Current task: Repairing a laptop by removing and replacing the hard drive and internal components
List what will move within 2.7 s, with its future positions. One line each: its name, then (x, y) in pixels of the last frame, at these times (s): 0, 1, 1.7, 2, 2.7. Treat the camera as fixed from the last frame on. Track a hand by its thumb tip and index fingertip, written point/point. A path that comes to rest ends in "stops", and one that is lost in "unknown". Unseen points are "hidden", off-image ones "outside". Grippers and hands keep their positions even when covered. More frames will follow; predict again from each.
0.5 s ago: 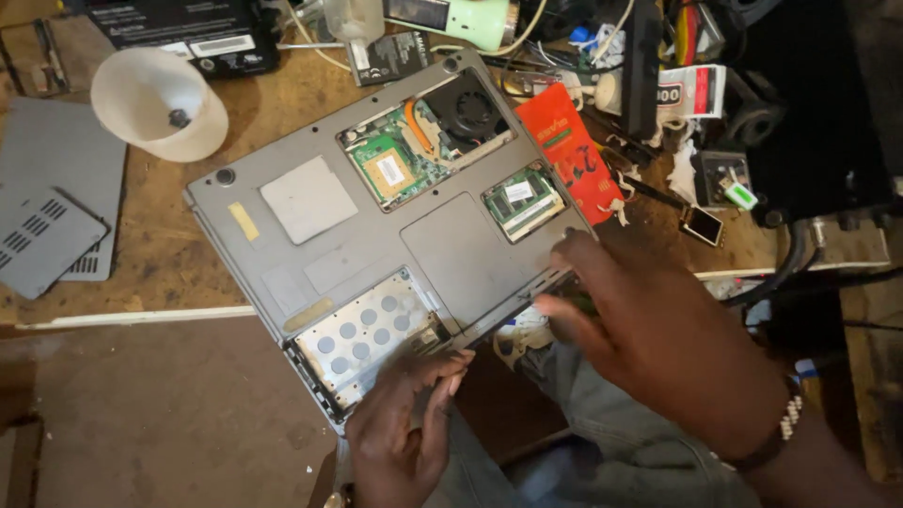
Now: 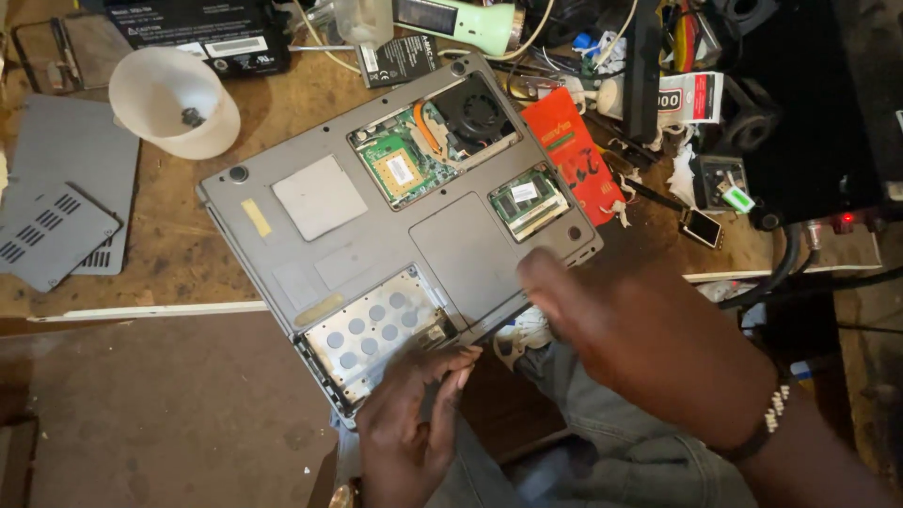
green-handled screwdriver: hidden hidden (558, 292) (577, 326) (551, 322)
left hand: (457, 370)/(467, 356) (439, 392)/(453, 379) (433, 388)/(443, 374) (440, 386)/(451, 373) (439, 385)/(452, 376)
right hand: (558, 310)/(546, 296) (548, 311)/(571, 304) (534, 289)/(535, 261) (569, 300)/(646, 340) (543, 333)/(552, 316)

